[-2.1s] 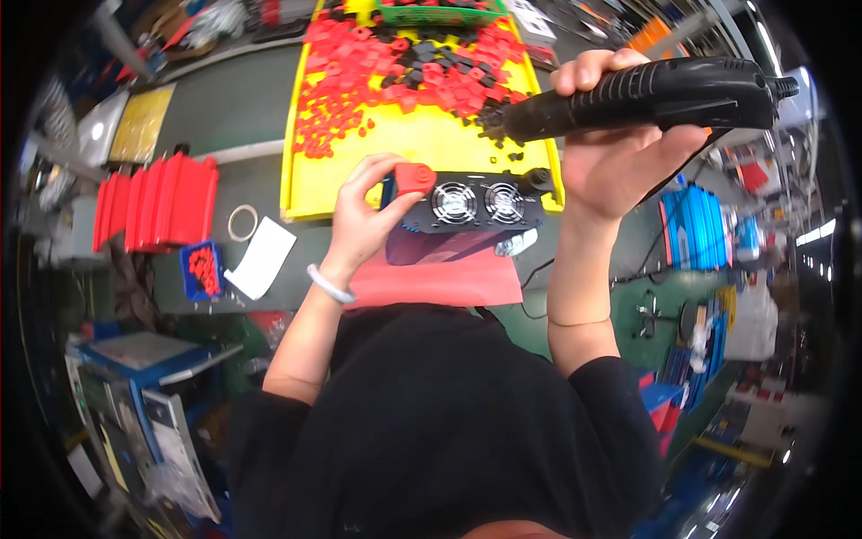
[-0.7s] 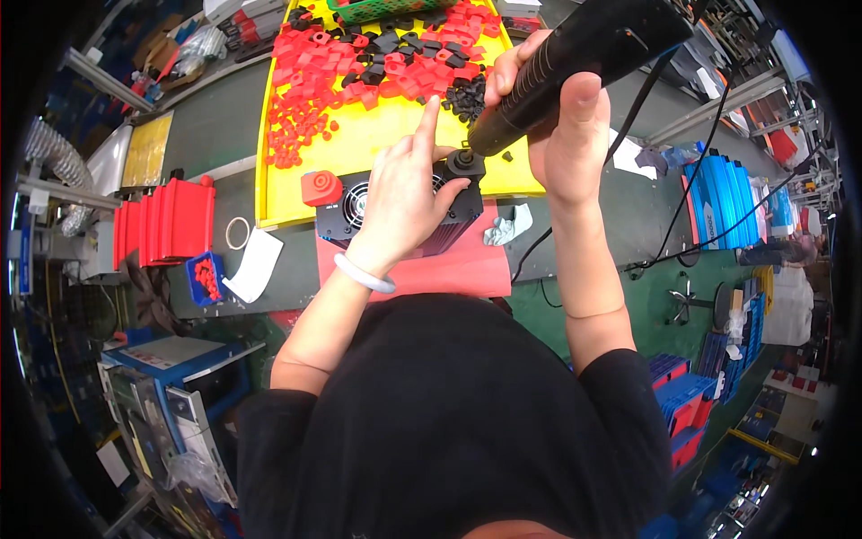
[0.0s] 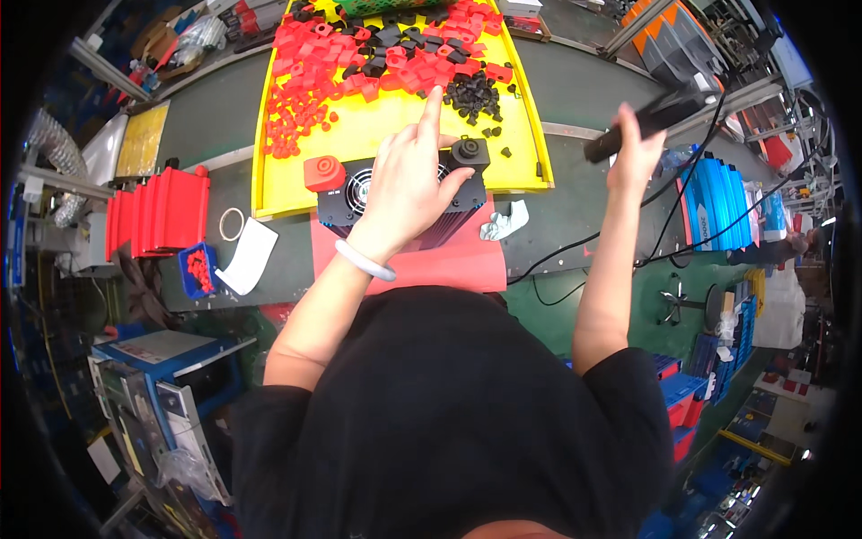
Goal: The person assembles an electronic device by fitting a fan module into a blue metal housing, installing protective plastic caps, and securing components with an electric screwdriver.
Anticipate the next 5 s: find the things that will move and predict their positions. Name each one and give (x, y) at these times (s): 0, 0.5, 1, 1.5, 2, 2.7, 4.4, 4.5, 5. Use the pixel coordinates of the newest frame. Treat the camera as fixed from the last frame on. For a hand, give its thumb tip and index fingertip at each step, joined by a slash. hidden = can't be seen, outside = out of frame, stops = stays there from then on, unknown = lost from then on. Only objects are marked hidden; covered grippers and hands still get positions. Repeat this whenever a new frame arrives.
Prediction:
black electric screwdriver: (653, 117) (554, 209) (549, 210) (549, 210) (549, 210) (550, 208) (598, 70) (591, 68) (565, 52)
blue metal device housing with fans: (401, 205) (401, 205) (412, 200) (418, 191) (421, 193) (424, 193) (401, 203) stops
left hand: (463, 172)/(435, 89) (461, 170)/(438, 89) (456, 153)/(450, 137) (440, 145)/(433, 128) (442, 156)/(448, 141) (439, 162)/(442, 141) (459, 171)/(455, 137) stops
right hand: (624, 114)/(637, 113) (540, 209)/(560, 214) (536, 208)/(553, 214) (535, 209)/(551, 216) (535, 209)/(553, 214) (536, 209)/(552, 213) (650, 70)/(587, 36) (624, 61)/(567, 34) (565, 46)/(528, 29)

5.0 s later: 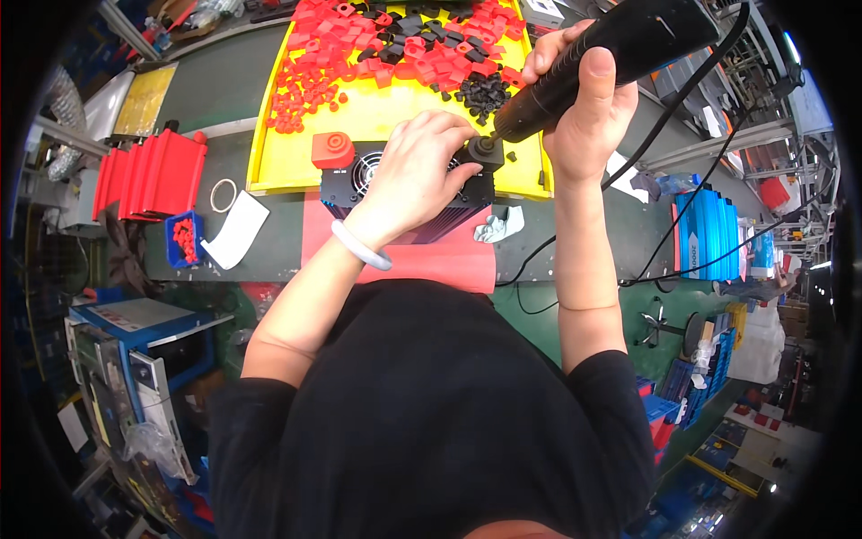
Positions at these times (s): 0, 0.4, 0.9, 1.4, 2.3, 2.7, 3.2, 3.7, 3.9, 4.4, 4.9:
black electric screwdriver: (599, 65) (600, 61) (615, 77) (587, 196) (551, 221) stops
blue metal device housing with fans: (408, 193) (409, 191) (408, 192) (442, 193) (467, 195) (367, 225) (336, 231) (311, 244) (342, 250) (391, 227) (405, 228)
left hand: (471, 166)/(471, 135) (474, 167)/(470, 136) (471, 167)/(469, 137) (481, 204)/(480, 96) (439, 230)/(430, 118) (383, 260)/(311, 133) (291, 262)/(219, 168) (135, 269)/(173, 241) (166, 265)/(205, 246) (256, 228)/(284, 215) (235, 250)/(220, 275)
right hand: (604, 59)/(567, 37) (601, 63)/(564, 40) (649, 101)/(591, 48) (579, 186)/(584, 191) (508, 234)/(507, 234) (460, 218)/(446, 213) (443, 209)/(425, 206) (440, 205)/(428, 203) (484, 211)/(471, 208) (518, 201)/(512, 198) (529, 192)/(518, 190)

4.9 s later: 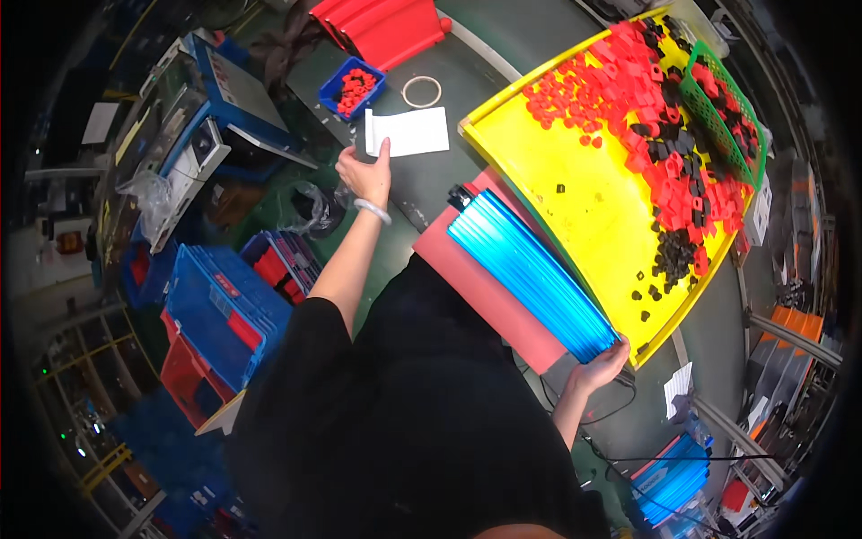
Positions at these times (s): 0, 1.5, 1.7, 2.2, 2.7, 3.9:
blue metal device housing with fans: (529, 274) (542, 359) stops
white sticker sheet: (408, 132) (543, 293) (536, 294) (506, 332) (535, 324) (518, 325)
left hand: (388, 143)/(353, 146) (527, 359)/(540, 300) (511, 372)/(533, 283) (455, 363)/(524, 308) (523, 340)/(558, 301) (506, 366)/(519, 345)
right hand: (626, 347)/(622, 336) (579, 338)/(572, 315) (534, 374)/(544, 345) (594, 412)/(578, 381) (546, 367)/(542, 353) (540, 383)/(555, 373)

